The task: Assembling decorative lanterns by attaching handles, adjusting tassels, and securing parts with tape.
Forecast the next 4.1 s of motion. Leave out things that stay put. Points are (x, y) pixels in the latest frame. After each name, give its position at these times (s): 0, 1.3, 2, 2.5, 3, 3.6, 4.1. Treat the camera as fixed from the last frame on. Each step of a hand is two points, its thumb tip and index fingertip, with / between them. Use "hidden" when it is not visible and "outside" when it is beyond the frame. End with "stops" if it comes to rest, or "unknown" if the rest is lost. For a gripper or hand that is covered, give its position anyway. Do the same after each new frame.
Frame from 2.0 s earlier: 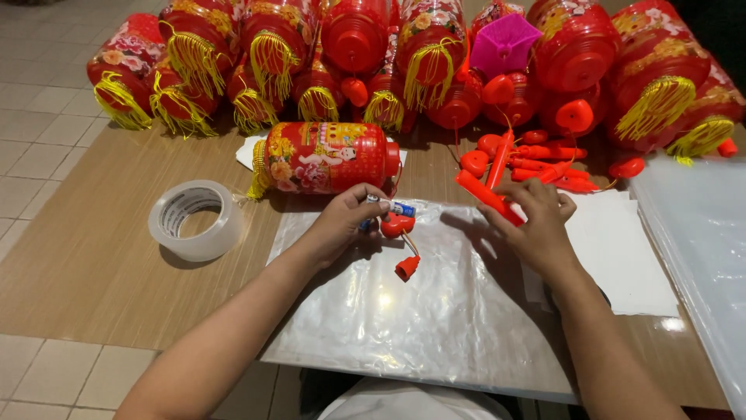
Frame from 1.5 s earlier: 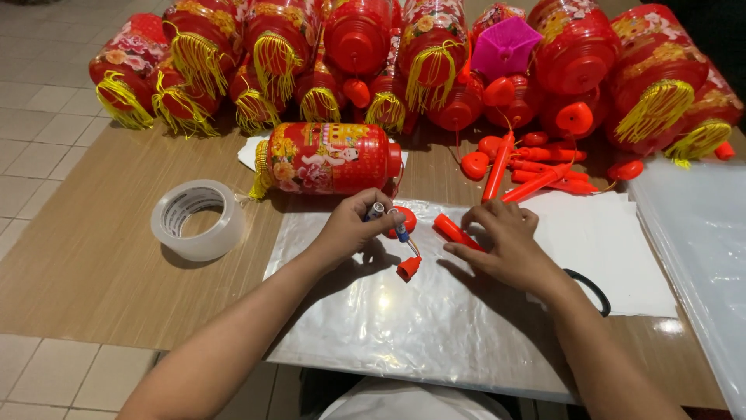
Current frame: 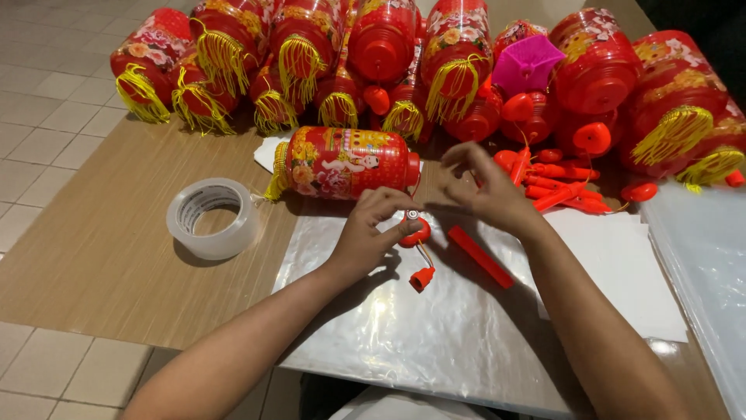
small red handle cap: (422, 279) (421, 280) (431, 287) (429, 292) (423, 261) stops
pair of blue batteries: (411, 218) (467, 166) stops
left hand: (422, 225)/(422, 210) (403, 276)/(436, 275) (423, 271)/(421, 265) (421, 296)/(443, 290) (427, 276)/(425, 257) (429, 269)/(429, 255) (435, 270)/(435, 252)
right hand: (439, 191)/(443, 157) (461, 185)/(477, 159) (474, 262)/(474, 244) (471, 281)/(469, 265) (473, 281)/(467, 258) (470, 281)/(462, 257) (468, 269)/(458, 258)

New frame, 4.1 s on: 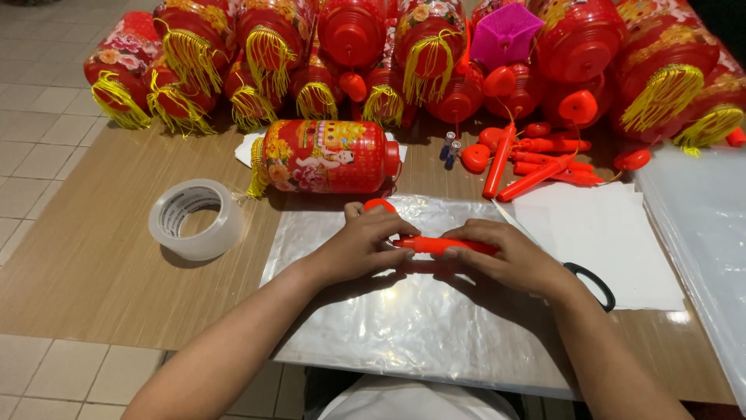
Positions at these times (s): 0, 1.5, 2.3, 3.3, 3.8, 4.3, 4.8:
red floral lantern with yellow tassel: (325, 156) (325, 156) (325, 156) (325, 156) (325, 156) (325, 156) (340, 146)
red plastic handle tube: (452, 246) (447, 233) (448, 229) (445, 232) (447, 237) (470, 240) (491, 247)
small red handle cap: (406, 244) (396, 234) (396, 228) (394, 229) (396, 233) (422, 246) (452, 250)
left hand: (415, 256)/(416, 238) (406, 244)/(406, 225) (403, 237)/(406, 219) (402, 235)/(406, 218) (405, 238)/(408, 223) (361, 194)/(353, 137) (356, 187)/(348, 107)
right hand: (446, 253)/(438, 243) (470, 218)/(471, 239) (465, 242)/(460, 229) (465, 239)/(453, 234) (460, 251)/(451, 244) (481, 248)/(474, 240) (500, 259)/(508, 252)

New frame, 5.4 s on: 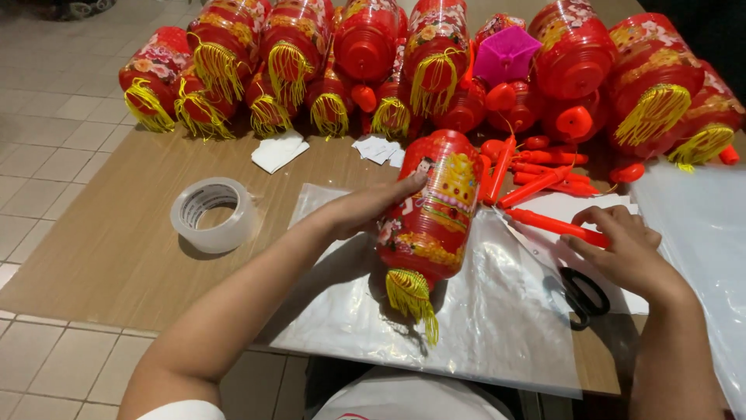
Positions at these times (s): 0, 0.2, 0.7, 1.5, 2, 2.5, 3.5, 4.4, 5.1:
red floral lantern with yellow tassel: (431, 207) (423, 210) (399, 214) (406, 212) (402, 212) (402, 211) (401, 210) (410, 212) (411, 207)
red plastic handle tube: (559, 228) (547, 227) (505, 223) stops
small red handle cap: (518, 215) (506, 212) (446, 202) stops
left hand: (422, 177)/(435, 206) (420, 181)/(402, 174) (393, 177)/(408, 156) (399, 210)/(404, 189) (398, 212)/(404, 189) (389, 212)/(412, 192) (398, 216)/(402, 196) (420, 252)/(445, 229) (420, 256)/(439, 228)
right hand: (567, 237)/(572, 234) (555, 238)/(564, 230) (486, 271)/(482, 253) (423, 287)/(423, 275) (423, 287)/(431, 281) (421, 271)/(436, 264) (435, 276)/(431, 260) (435, 266)/(449, 255) (451, 259)/(465, 250)

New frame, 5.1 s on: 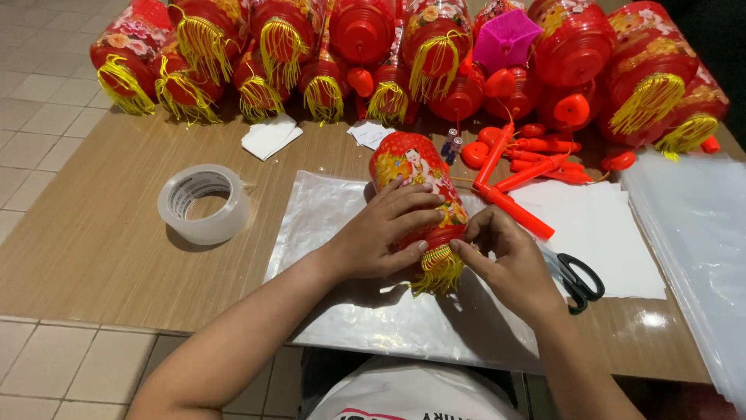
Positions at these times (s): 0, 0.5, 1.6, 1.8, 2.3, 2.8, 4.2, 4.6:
red floral lantern with yellow tassel: (418, 196) (415, 194) (400, 191) stops
left hand: (426, 246)/(445, 217) (415, 232)/(424, 214) (406, 252)/(406, 203) (405, 245)/(405, 198) (419, 239)/(407, 194) (420, 236)/(407, 189) (425, 248)/(419, 195) (425, 247)/(417, 195)
right hand: (456, 248)/(470, 240) (449, 250)/(461, 247) (428, 246)/(438, 222) (409, 275)/(427, 268) (414, 273)/(419, 270) (478, 262)/(489, 255) (432, 238)/(456, 228) (436, 243)/(452, 230)

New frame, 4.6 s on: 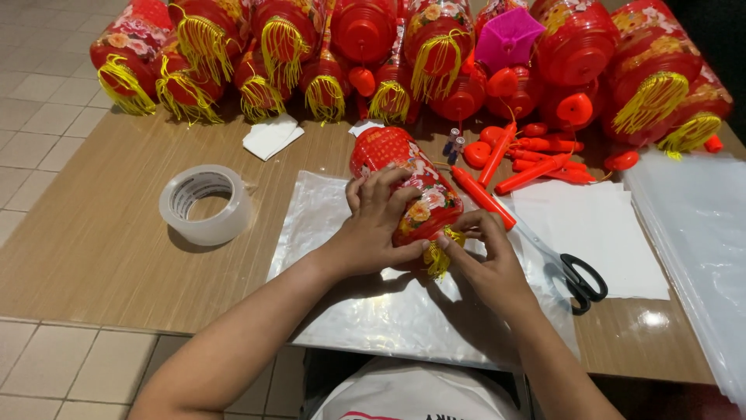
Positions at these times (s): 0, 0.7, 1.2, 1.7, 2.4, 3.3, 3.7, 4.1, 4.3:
roll of clear tape: (205, 204) (205, 204) (205, 204) (205, 204) (220, 192) (350, 299) (352, 301) (350, 307) (355, 301)
left hand: (428, 247)/(419, 195) (429, 239)/(414, 196) (410, 204)/(405, 188) (228, 131)/(225, 120) (235, 195)/(227, 196) (345, 277)/(331, 255) (340, 266)/(338, 269) (317, 256)/(334, 266) (349, 276)/(342, 262)
right hand: (438, 244)/(455, 230) (446, 227)/(438, 231) (449, 233)/(435, 225) (491, 241)/(483, 236) (429, 281)/(427, 265) (364, 306)/(355, 299) (368, 313)/(358, 306) (369, 315)/(356, 304) (371, 311)/(363, 305)

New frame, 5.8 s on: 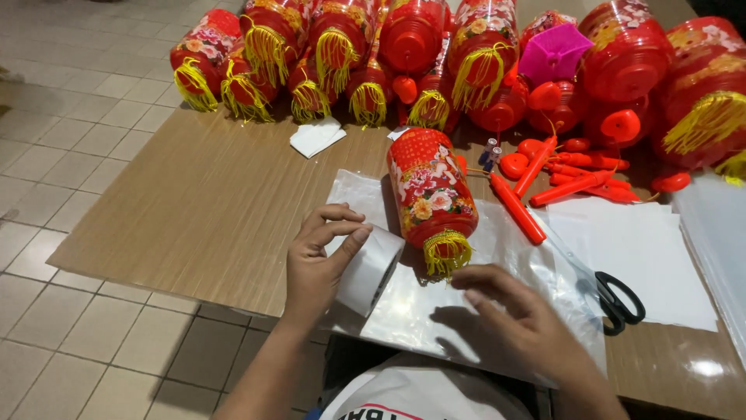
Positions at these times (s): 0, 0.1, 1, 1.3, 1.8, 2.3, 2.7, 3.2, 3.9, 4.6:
roll of clear tape: (365, 270) (366, 269) (366, 270) (369, 272) (372, 263) (366, 267) (366, 265) (365, 264) (365, 260) (248, 205)
black-handled scissors: (597, 283) (597, 283) (644, 279) (698, 253) (495, 270) (436, 259) (427, 250) (444, 248) (477, 225) (609, 272)
left hand: (365, 233)/(367, 232) (363, 232)/(367, 229) (354, 248)/(375, 225) (359, 250)/(380, 224) (356, 240)/(381, 215) (352, 215)/(380, 214) (348, 207)/(382, 212) (350, 207)/(382, 213) (369, 269)/(312, 197) (279, 228)/(263, 168)
right hand: (472, 296)/(455, 286) (539, 273)/(524, 260) (648, 294)/(667, 286) (694, 285)/(720, 270) (505, 328)/(528, 273) (473, 316)/(490, 254) (468, 304)/(479, 258) (489, 283)/(490, 249) (513, 262)/(524, 241) (612, 294)/(632, 295)

